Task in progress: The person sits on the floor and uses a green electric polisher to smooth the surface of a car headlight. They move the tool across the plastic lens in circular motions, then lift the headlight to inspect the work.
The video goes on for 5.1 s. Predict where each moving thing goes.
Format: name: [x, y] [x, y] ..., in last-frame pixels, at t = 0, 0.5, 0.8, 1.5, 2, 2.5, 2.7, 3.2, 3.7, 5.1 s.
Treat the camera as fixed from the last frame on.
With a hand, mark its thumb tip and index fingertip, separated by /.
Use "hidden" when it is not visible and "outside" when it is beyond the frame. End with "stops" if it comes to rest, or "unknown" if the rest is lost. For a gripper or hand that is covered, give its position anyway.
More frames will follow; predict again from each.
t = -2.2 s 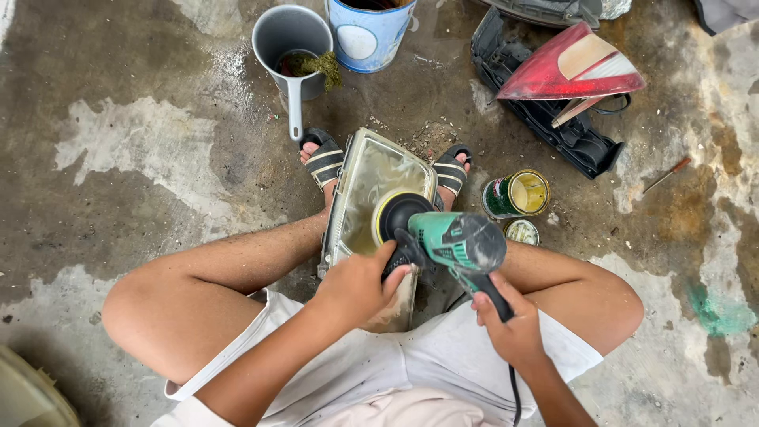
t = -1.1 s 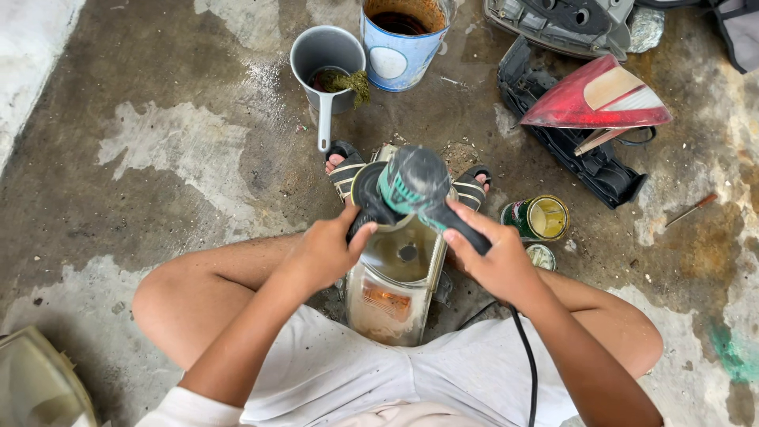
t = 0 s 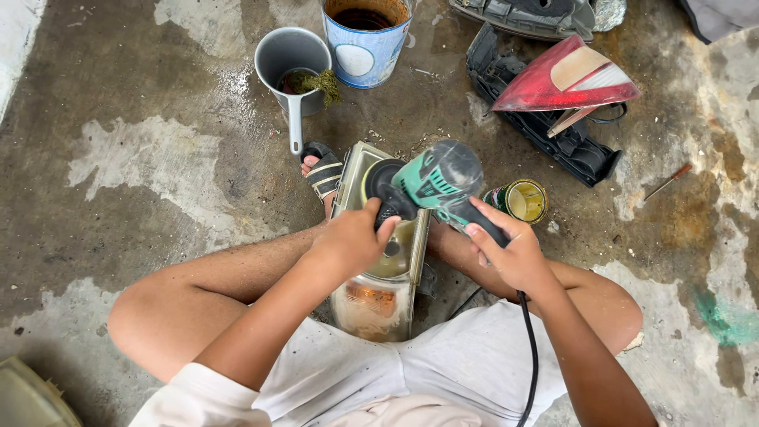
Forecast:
green electric polisher: [432, 186] [441, 272] [414, 306] [344, 300] [389, 318] [416, 328] [391, 322] [326, 305] [358, 299] [356, 282]
left hand: [394, 221]/[378, 211] [405, 309]/[389, 284] [382, 342]/[365, 309] [313, 331]/[299, 306] [353, 350]/[340, 320] [380, 363]/[366, 331] [354, 353]/[340, 326] [298, 338]/[290, 317] [324, 333]/[309, 312] [320, 312]/[304, 299]
right hand: [473, 230]/[472, 200] [476, 328]/[476, 336] [454, 358]/[452, 343] [379, 353]/[384, 319] [426, 376]/[428, 341] [454, 386]/[449, 363] [424, 379]/[425, 347] [364, 355]/[364, 315] [399, 361]/[396, 318] [403, 343]/[391, 300]

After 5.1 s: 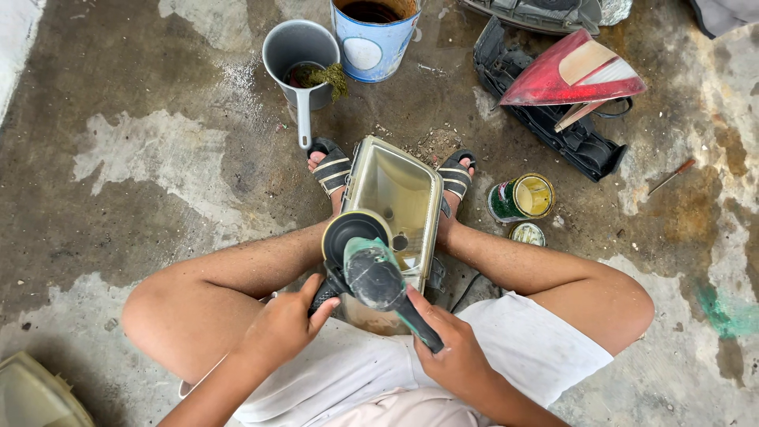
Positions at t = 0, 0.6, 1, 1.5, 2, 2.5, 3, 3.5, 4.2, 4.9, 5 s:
green electric polisher: [372, 273] [419, 265] [361, 264] [407, 245] [376, 272] [395, 199] [401, 147] [428, 137] [478, 184] [472, 260] [466, 268]
left hand: [335, 303]/[319, 290] [378, 294]/[357, 284] [325, 296]/[308, 292] [369, 283]/[357, 260] [353, 333]/[338, 296] [373, 263]/[360, 228] [378, 213]/[366, 189] [405, 200]/[392, 179] [450, 239]/[433, 206] [448, 320]/[432, 276] [443, 328]/[429, 286]
right hand: [421, 333]/[410, 290] [445, 329]/[455, 293] [410, 328]/[402, 278] [448, 300]/[451, 264] [434, 303]/[423, 268] [456, 220]/[445, 197] [461, 163]/[449, 143] [487, 158]/[479, 137] [522, 210]/[514, 211] [516, 292]/[513, 289] [511, 300]/[509, 296]

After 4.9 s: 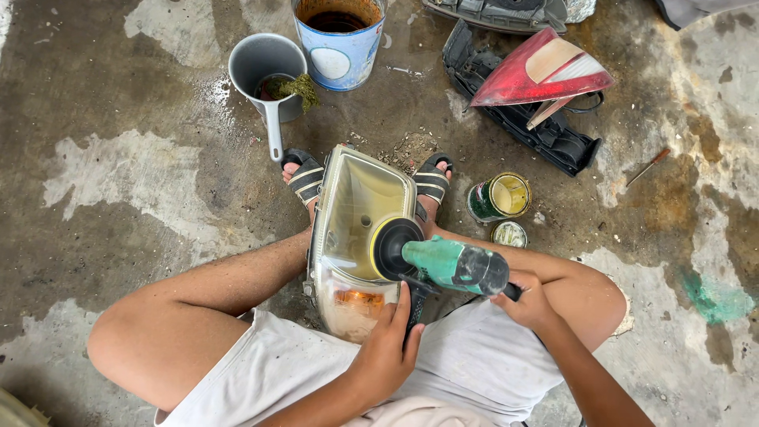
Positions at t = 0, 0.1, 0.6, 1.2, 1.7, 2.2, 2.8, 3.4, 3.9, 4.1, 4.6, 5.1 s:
green electric polisher: [445, 263] [439, 272] [425, 305] [383, 319] [329, 305] [319, 261] [337, 171] [374, 133] [440, 168] [441, 197] [434, 265] [412, 297]
left hand: [420, 327]/[403, 283] [416, 335]/[400, 293] [392, 365]/[380, 318] [343, 363]/[338, 323] [297, 342]/[289, 309] [290, 307]/[287, 275] [300, 219]/[294, 202] [337, 178]/[328, 163] [397, 203]/[383, 190] [399, 237]/[384, 217] [399, 316]/[385, 279] [377, 346]/[365, 307]
right hand: [491, 294]/[490, 291] [487, 301]/[486, 298] [465, 339]/[460, 326] [423, 367]/[426, 327] [365, 358]/[371, 312] [364, 309]/[361, 272] [388, 208]/[380, 179] [420, 170]/[414, 144] [478, 211]/[475, 184] [481, 239]/[479, 214] [479, 312]/[475, 307] [455, 351]/[455, 328]

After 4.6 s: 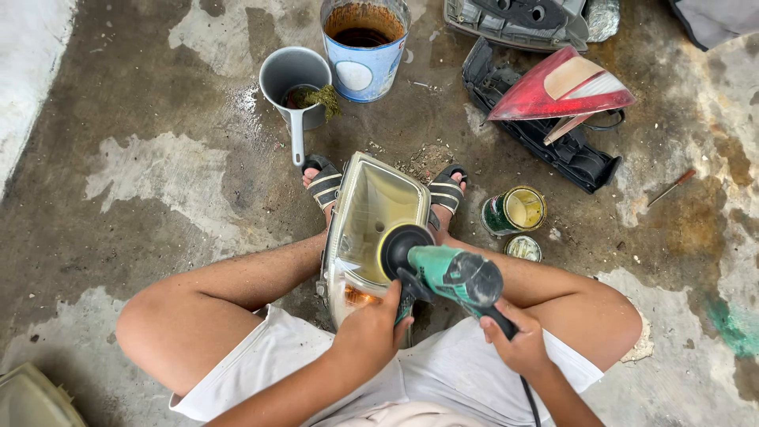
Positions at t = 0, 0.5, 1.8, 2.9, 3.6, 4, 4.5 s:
green electric polisher: [444, 272] [421, 302] [335, 271] [398, 167] [447, 186] [455, 227] [432, 279]
left hand: [407, 319]/[395, 282] [384, 349]/[375, 309] [299, 327]/[297, 299] [360, 213]/[350, 193] [409, 223]/[396, 205] [413, 269]/[399, 252] [398, 328]/[383, 294]
right hand: [486, 321]/[482, 315] [461, 358]/[462, 335] [374, 324]/[370, 283] [442, 198]/[436, 174] [488, 224]/[485, 200] [497, 268]/[497, 247] [475, 325]/[482, 336]

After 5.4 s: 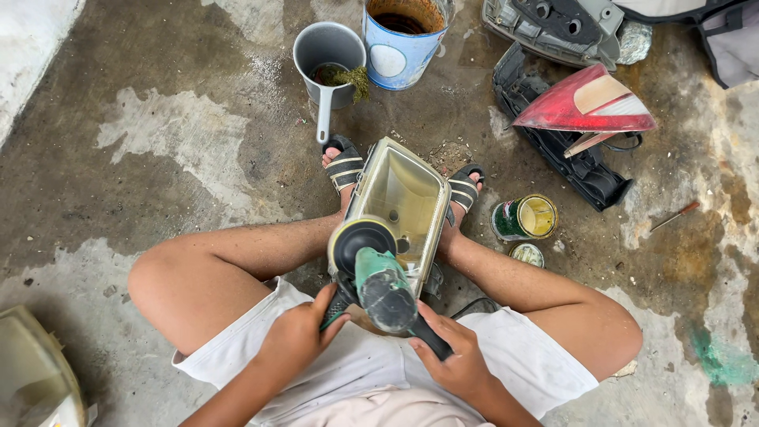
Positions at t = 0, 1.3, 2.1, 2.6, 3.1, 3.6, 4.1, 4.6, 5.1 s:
green electric polisher: [379, 280] [366, 245] [386, 218] [444, 209] [420, 177] [435, 143] [412, 195] [380, 244] [362, 280]
left hand: [346, 319]/[332, 288] [329, 279]/[310, 264] [346, 252]/[327, 227] [399, 239]/[377, 218] [375, 209]/[358, 193] [393, 185]/[374, 174] [378, 238]/[357, 224] [361, 286]/[335, 271] [350, 319]/[327, 301]
right hand: [413, 341]/[420, 304] [400, 308]/[401, 273] [415, 282]/[415, 250] [470, 272]/[476, 242] [453, 233]/[453, 200] [472, 191]/[471, 162] [459, 244]/[454, 213] [432, 291]/[424, 259] [432, 329]/[403, 294]

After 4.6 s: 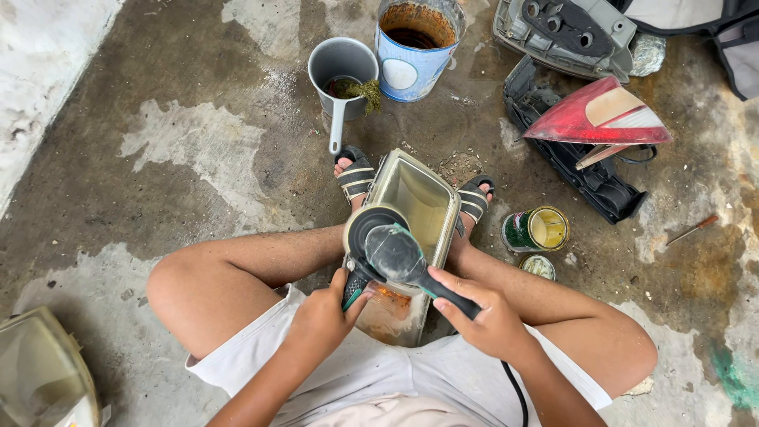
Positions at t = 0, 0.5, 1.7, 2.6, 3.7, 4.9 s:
green electric polisher: [390, 254] [371, 289] [412, 192] [457, 148] [487, 229] [433, 308]
left hand: [370, 295]/[345, 280] [359, 328]/[337, 309] [382, 234]/[366, 222] [418, 185]/[400, 177] [445, 267]/[429, 241] [371, 358]/[385, 312]
right hand: [441, 302]/[433, 270] [441, 340]/[412, 304] [462, 233]/[455, 200] [493, 194]/[493, 164] [516, 280]/[522, 254] [467, 366]/[472, 353]

